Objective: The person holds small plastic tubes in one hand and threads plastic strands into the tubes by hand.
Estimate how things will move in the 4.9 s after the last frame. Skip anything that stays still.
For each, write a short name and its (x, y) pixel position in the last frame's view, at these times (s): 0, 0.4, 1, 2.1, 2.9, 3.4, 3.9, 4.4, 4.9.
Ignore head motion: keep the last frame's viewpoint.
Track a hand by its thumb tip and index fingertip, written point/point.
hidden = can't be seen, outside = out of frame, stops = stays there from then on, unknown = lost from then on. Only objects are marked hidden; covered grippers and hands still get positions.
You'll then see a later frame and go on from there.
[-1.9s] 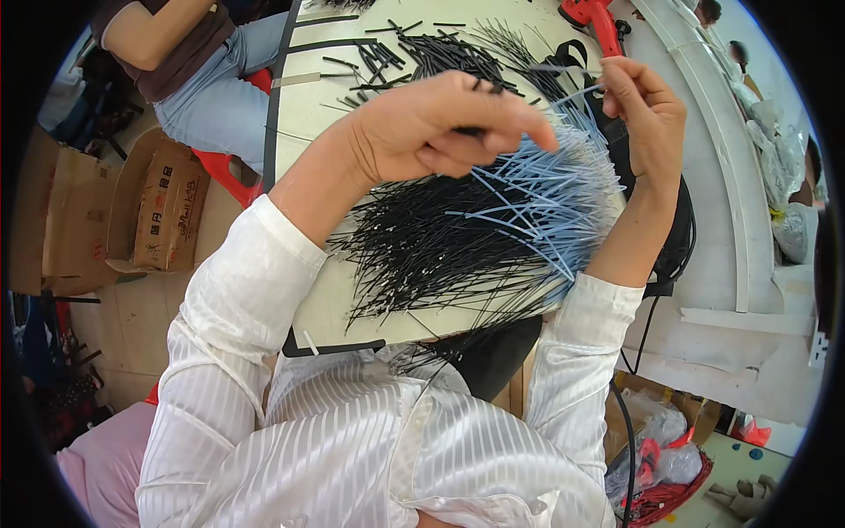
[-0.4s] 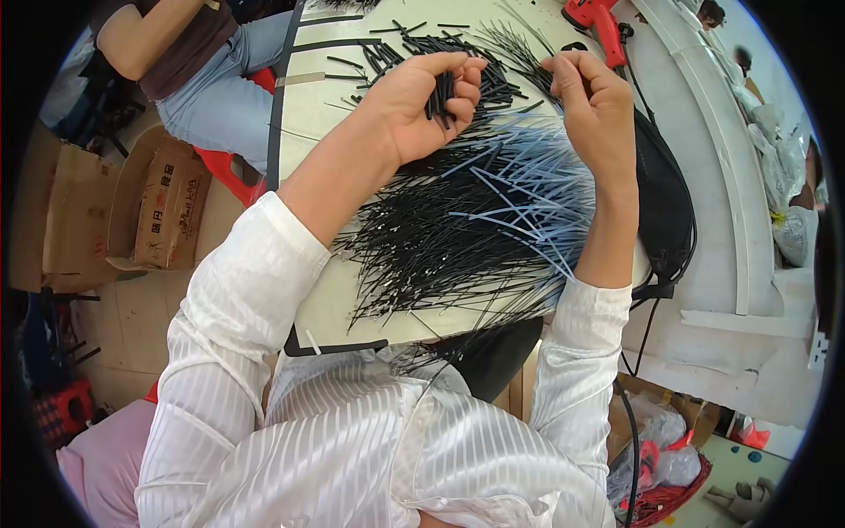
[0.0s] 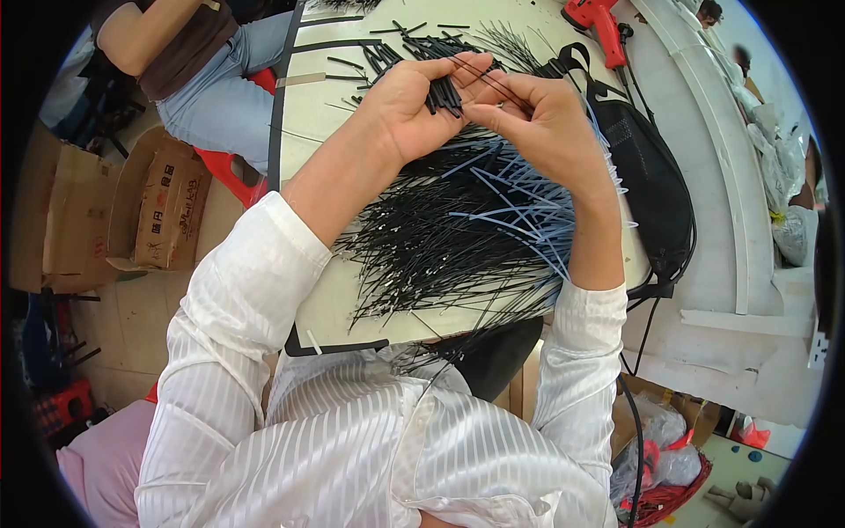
bunch of short black tubes: (444, 95) (444, 94) (436, 92) (419, 89) (420, 92) (427, 97) (428, 99) (429, 100) (428, 111)
black strands with blue sleeve: (502, 88) (491, 97) (487, 102) (516, 93) (512, 89) (510, 75) (513, 84) (513, 87) (506, 84)
short black tube: hidden (483, 74) (478, 70) (449, 46) (452, 47) (460, 54) (463, 56) (465, 58) (471, 61)
left hand: (452, 63)/(471, 60) (448, 60)/(470, 55) (438, 60)/(459, 56) (440, 37)/(460, 45) (441, 32)/(457, 43) (448, 43)/(460, 54) unknown
right hand: (483, 111)/(481, 111) (475, 117)/(473, 117) (477, 113)/(484, 122) (531, 86)/(524, 101) (518, 92)/(519, 107) (522, 90)/(520, 90) (534, 98)/(525, 93) (533, 106)/(522, 96) (528, 94)/(529, 99)

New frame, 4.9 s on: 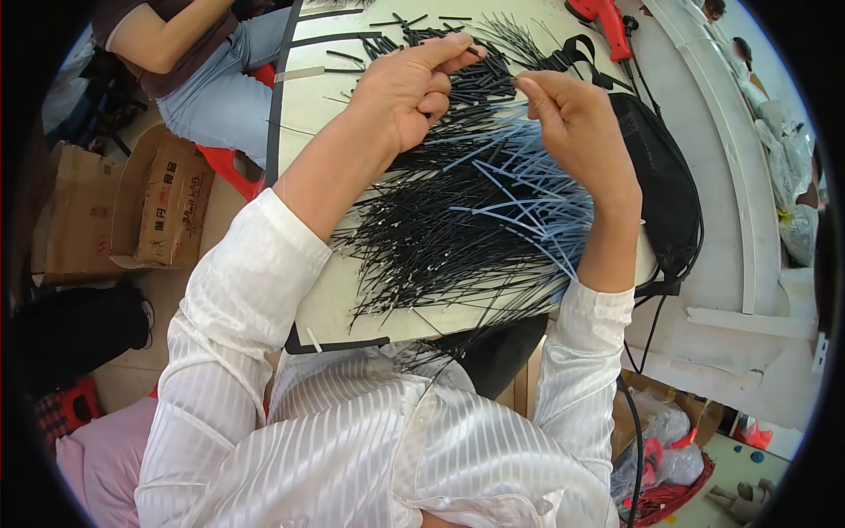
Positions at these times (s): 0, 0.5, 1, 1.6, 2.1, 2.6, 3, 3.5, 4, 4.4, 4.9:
bunch of short black tubes: (429, 103) (428, 108) (436, 115) (444, 127) (452, 141) (440, 104) (442, 106) (456, 128) (438, 121) (430, 108) (433, 112)
black strands with blue sleeve: (510, 75) (505, 68) (502, 77) (505, 71) (491, 64) (586, 69) hidden hidden hidden hidden hidden
short black tube: (473, 51) (472, 53) (493, 70) (506, 71) (562, 72) (603, 77) hidden hidden hidden hidden hidden
black strands with blue sleeve: hidden hidden hidden hidden hidden hidden (524, 103) (557, 90) (643, 99) (668, 117) (686, 172)
left hand: (464, 39)/(470, 51) (455, 40)/(459, 51) (477, 49)/(483, 57) (481, 56)/(486, 66) (511, 77)/(509, 87) (474, 53)/(485, 62) (472, 55)/(483, 64) (514, 96)/(526, 111) (466, 76)/(479, 80) (453, 66)/(463, 67) (457, 68)/(464, 68)
right hand: (532, 85)/(533, 90) (513, 83)/(526, 98) (507, 84)/(519, 99) (490, 86)/(520, 98) (482, 68)/(508, 63) (579, 69)/(583, 66) (533, 99)/(527, 94) (563, 72)/(565, 73) (632, 66)/(637, 90) (678, 71)/(661, 84) (662, 135)/(655, 134)

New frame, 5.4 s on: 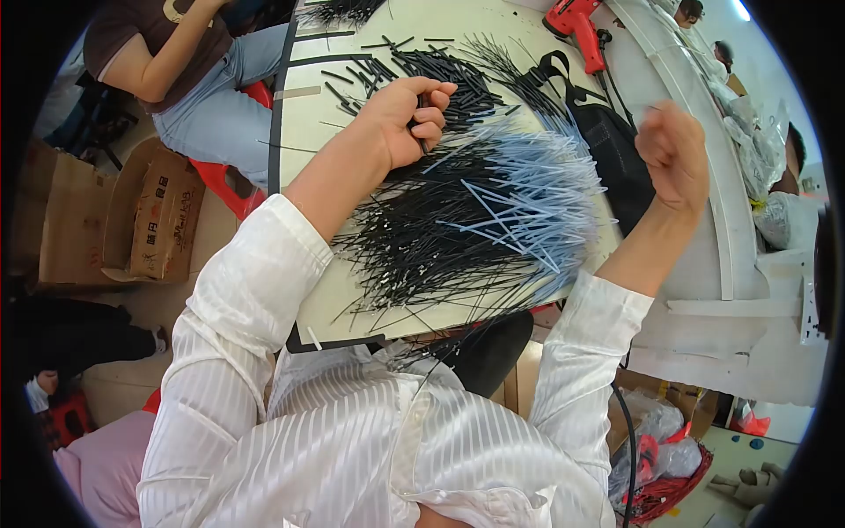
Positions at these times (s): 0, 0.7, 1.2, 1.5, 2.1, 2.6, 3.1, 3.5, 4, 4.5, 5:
bunch of short black tubes: (419, 121) (423, 129) (435, 126) (431, 119) (422, 107) (427, 99) (421, 102) (430, 114) (427, 115) (416, 109) (408, 110)
black strands with blue sleeve: hidden hidden (508, 116) (505, 100) (456, 103) (462, 88) (482, 90) (494, 92) (482, 94) (470, 87) (483, 85)
left hand: (442, 85)/(450, 86) (459, 82)/(474, 90) (482, 72)/(495, 74) (461, 61)/(475, 69) (423, 73)/(439, 72) (430, 68)/(443, 65) (429, 73)/(445, 71) (451, 85)/(462, 89) (452, 82)/(461, 86) (436, 68)/(447, 72) (432, 65)/(445, 70)
right hand: (635, 107)/(620, 114) (659, 73)/(651, 81) (513, 130)/(525, 151) (514, 116)/(518, 126) (452, 117)/(451, 118) (459, 103)/(459, 107) (457, 100)/(464, 110) (463, 98)/(475, 116) (464, 100)/(475, 117) (474, 100)/(476, 95) (494, 91)/(492, 93)

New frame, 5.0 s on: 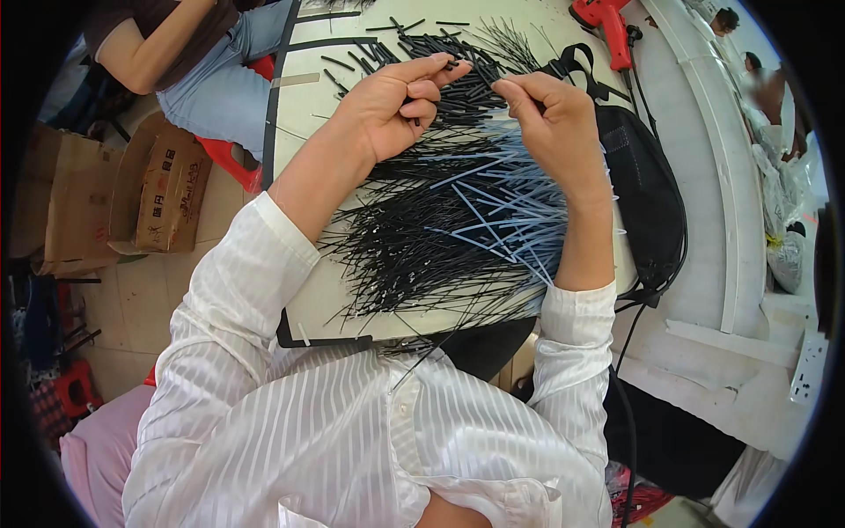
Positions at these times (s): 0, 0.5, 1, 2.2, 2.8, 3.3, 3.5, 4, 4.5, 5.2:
bunch of short black tubes: (409, 106) (409, 108) (417, 121) (413, 124) (404, 145) (396, 167) (395, 163) (393, 160) (381, 147) (387, 153)
black strands with blue sleeve: (492, 83) (492, 88) (495, 78) (504, 93) (492, 119) (483, 127) (477, 122) (468, 113) (462, 107) (461, 108)
short black tube: (452, 65) (456, 66) (465, 79) (467, 81) (458, 94) (450, 113) (443, 108) (445, 104) (424, 93) (428, 98)
left hand: (437, 57)/(452, 62) (442, 60)/(454, 64) (452, 70)/(461, 73) (456, 72)/(461, 76) (442, 85)/(450, 91) (433, 97)/(440, 103) (431, 91)/(437, 100) (433, 91)/(436, 94) (412, 79)/(421, 78) (418, 84)/(423, 92)
right hand: (504, 91)/(503, 92) (505, 97)/(506, 103) (506, 85)/(503, 86) (521, 107)/(539, 120) (513, 127)/(531, 140) (504, 140)/(521, 152) (500, 132)/(507, 141) (484, 118)/(501, 130) (483, 115)/(492, 125) (479, 114)/(481, 123)

